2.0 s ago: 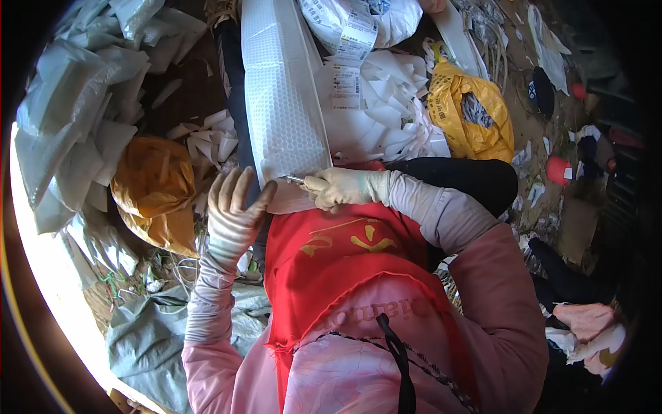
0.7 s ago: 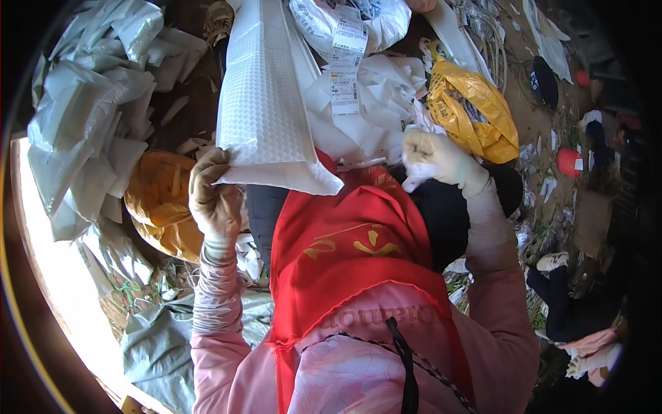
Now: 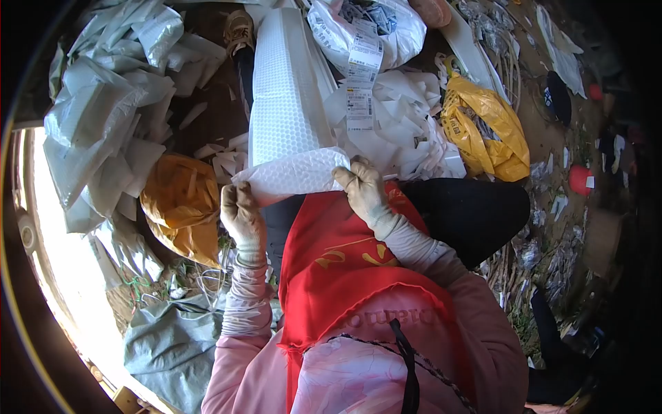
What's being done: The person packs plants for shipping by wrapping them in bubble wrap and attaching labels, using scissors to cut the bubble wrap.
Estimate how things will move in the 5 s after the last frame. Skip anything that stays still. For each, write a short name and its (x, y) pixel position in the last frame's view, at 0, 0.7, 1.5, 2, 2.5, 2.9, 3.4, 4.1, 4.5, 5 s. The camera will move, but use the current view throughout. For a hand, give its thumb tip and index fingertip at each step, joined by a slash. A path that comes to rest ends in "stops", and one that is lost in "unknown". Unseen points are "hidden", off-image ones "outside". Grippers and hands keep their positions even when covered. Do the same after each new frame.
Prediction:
long white bubble mailer: (288, 103) (285, 91) (302, 119) (311, 85) (311, 85) (311, 85) (311, 85) (298, 107) (293, 97) (291, 99)
strip of shipping labels: (363, 64) (363, 64) (363, 64) (363, 64) (355, 58) (375, 57) (375, 55) (360, 51) stops
printed shipping label: (359, 108) (359, 108) (359, 108) (359, 108) (351, 103) (387, 98) (384, 106) (310, 101) (306, 115) (298, 113)
left hand: (242, 182)/(248, 190) (274, 166)/(286, 175) (360, 175)/(355, 171) (355, 84)/(350, 78) (351, 80)/(343, 72) (370, 64)/(375, 72) (374, 78)/(378, 83) (362, 188)/(364, 164) (354, 198)/(357, 180) (350, 200)/(353, 185)
right hand: (335, 172)/(336, 178) (316, 165)/(322, 161) (411, 126)/(400, 132) (388, 68)/(386, 68) (357, 75)/(358, 75) (404, 83)/(419, 57) (406, 110)/(410, 97) (316, 85)/(320, 77) (302, 110)/(320, 77) (304, 102)/(318, 71)

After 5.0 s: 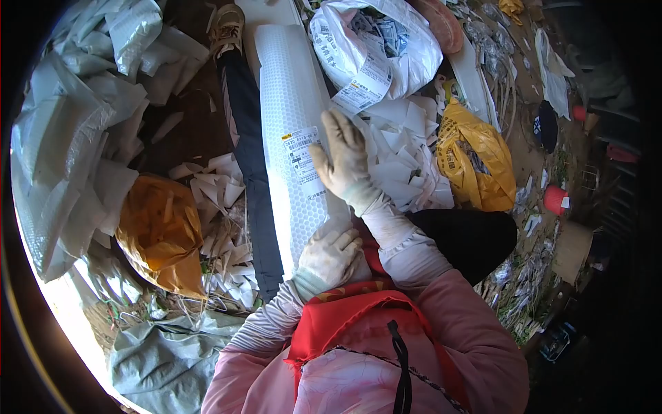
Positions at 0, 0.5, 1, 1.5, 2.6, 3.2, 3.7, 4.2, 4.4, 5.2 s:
long white bubble mailer: (296, 140) (303, 148) (299, 149) (90, 141) hidden hidden hidden hidden hidden hidden
long white bubble mailer: hidden hidden (287, 63) (287, 63) (287, 63) (287, 63) (283, 69) (284, 57) (307, 66) (317, 53)
printed shipping label: (305, 160) (310, 166) (297, 178) (65, 196) hidden hidden hidden hidden hidden hidden
small white sachet: hidden hidden hidden hidden hidden hidden (474, 157) (491, 160) (491, 161) hidden
left hand: (356, 257)/(360, 241) (318, 275)/(294, 247) (331, 276)/(320, 247) (224, 316)/(190, 280) (300, 140)/(307, 113) (306, 164)/(301, 130) (292, 129)/(286, 131) (257, 84)/(274, 55) (285, 110)/(299, 85) (314, 119)/(327, 89)
right hand: (312, 147)/(331, 109) (314, 232)/(322, 187) (329, 194)/(326, 200) (282, 316)/(278, 217) (474, 155)/(475, 151) (473, 160)/(473, 157) (472, 160)/(472, 161) (493, 159)/(496, 159) (494, 163)/(496, 161) (396, 43)/(398, 34)

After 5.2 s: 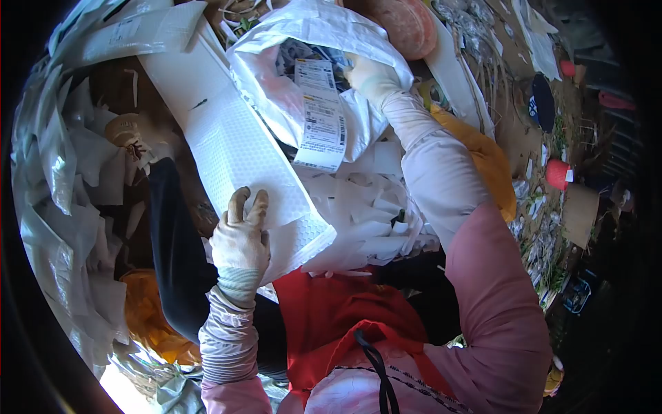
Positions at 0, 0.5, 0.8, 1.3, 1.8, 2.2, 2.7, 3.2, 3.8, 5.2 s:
long white bubble mailer: (233, 150) (225, 143) (233, 162) (255, 197) (243, 177) (254, 208) (285, 210) (284, 266) (290, 282) (267, 302)
saplings with plastic-wrapped roots: hidden hidden hidden hidden (439, 330) (436, 330) (512, 367) (419, 386) (413, 375) (396, 380)
small blue and white packet: hidden (360, 72) (318, 270) hidden hidden hidden hidden hidden hidden hidden
left hand: (257, 235)/(261, 194) (247, 217)/(238, 187) (275, 218)/(265, 196) (306, 280)/(300, 254) (273, 267)/(258, 241) (294, 271)/(279, 243) (308, 287)/(298, 265) (308, 328)/(313, 317) (326, 337)/(342, 322) (324, 352)/(326, 347)
right hand: (346, 68)/(347, 52) (372, 72)/(365, 65) (338, 254)/(325, 242) (371, 318)/(366, 316) (465, 309)/(464, 305) (425, 314)/(428, 308) (502, 352)/(504, 339) (399, 372)/(392, 364) (381, 354)/(380, 349) (367, 337)/(365, 333)

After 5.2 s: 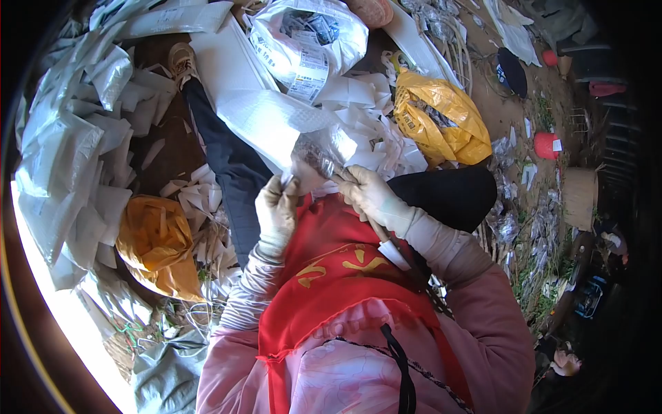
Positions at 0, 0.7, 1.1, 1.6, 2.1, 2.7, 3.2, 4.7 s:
long white bubble mailer: (253, 109) (257, 87) (272, 98) (268, 100) (275, 115) (289, 99) (274, 83) (251, 95)
saplings with plastic-wrapped roots: (374, 223) (374, 226) (390, 235) (381, 231) (388, 232) (382, 216) (391, 230) (367, 214)
left hand: (294, 178)/(298, 184) (306, 139)/(296, 109) (333, 164)/(344, 146) (322, 173)/(324, 164) (336, 193)/(340, 191) (350, 171)/(358, 159) (348, 126)/(347, 117) (250, 160)/(231, 144)
right hand: (341, 186)/(339, 187) (336, 188)/(337, 187) (354, 196)/(351, 198) (349, 189)/(346, 189) (349, 176)/(356, 161) (437, 315)/(436, 307) (446, 319)/(447, 319) (435, 296)/(429, 302)

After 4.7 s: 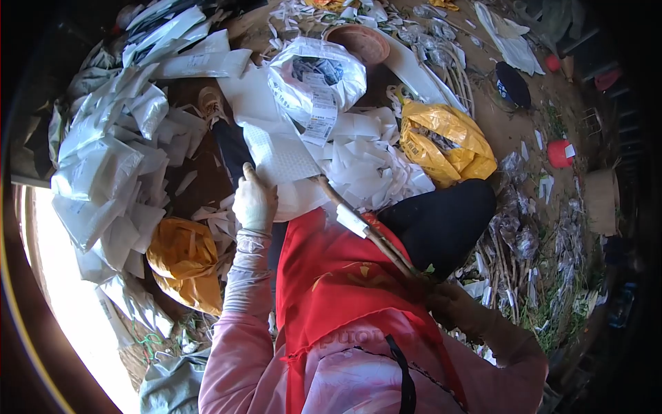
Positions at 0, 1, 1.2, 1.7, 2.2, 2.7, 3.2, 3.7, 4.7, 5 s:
long white bubble mailer: (264, 129) (273, 132) (270, 130) (225, 41) (249, 154) (256, 167) (242, 164) (260, 183) (251, 188) (246, 179)
saplings with plastic-wrapped roots: (354, 217) (355, 222) (349, 212) (322, 156) (307, 205) (304, 225) hidden hidden hidden hidden
left hand: (264, 182)/(249, 168) (311, 190)/(303, 193) (315, 188)/(304, 190) (273, 114)/(260, 117) (299, 213)/(296, 220) (291, 215)/(282, 219) (289, 229)/(282, 234) (277, 264)/(283, 239) (273, 257)/(269, 247) (246, 237)/(248, 236)
right hand: (431, 298)/(426, 306) (423, 302)/(414, 286) (416, 294)/(408, 277) (374, 236)/(375, 223) (308, 222)/(312, 230) (331, 254)/(332, 245) (269, 196)/(272, 188) (312, 232)/(305, 223) (325, 210)/(299, 207) (298, 204)/(312, 206)

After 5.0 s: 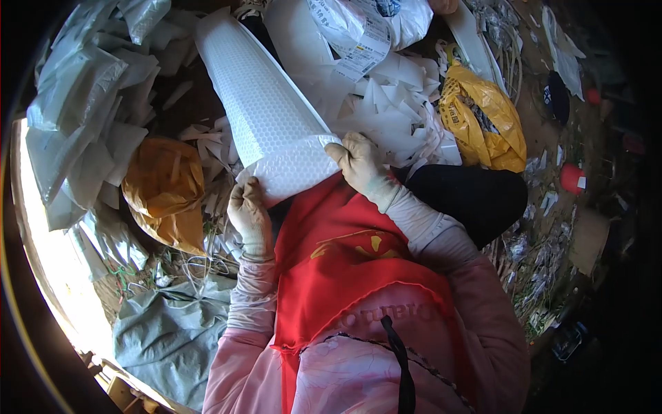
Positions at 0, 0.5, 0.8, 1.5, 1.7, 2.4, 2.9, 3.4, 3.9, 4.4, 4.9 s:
long white bubble mailer: (261, 103) (259, 100) (269, 74) (235, 97) (235, 97) (241, 104) (227, 83) outside hidden hidden hidden
strip of shipping labels: (367, 47) (367, 47) (371, 38) (352, 41) stops
printed shipping label: (357, 63) (357, 63) (356, 62) (466, 117) (547, 162) (252, 109) (237, 94) (177, 28) hidden hidden hidden
left hand: (249, 180)/(252, 179) (248, 157)/(258, 156) (293, 112)/(287, 83) (380, 80)/(374, 90) (295, 99)/(267, 81) (280, 173)/(227, 159) (251, 138)/(266, 131) (189, 146)/(216, 113) (267, 13)/(265, 8) (292, 78)/(290, 80) (299, 90)/(296, 70)
right hand: (326, 150)/(342, 155) (320, 135)/(312, 143) (375, 55)/(376, 55) (513, 130)/(507, 124) (570, 123)/(564, 81) (224, 122)/(222, 93) (270, 160)/(275, 107) (310, 208)/(347, 105) (425, 57)/(422, 54) (381, 7)/(386, 1) (409, 17)/(405, 9)

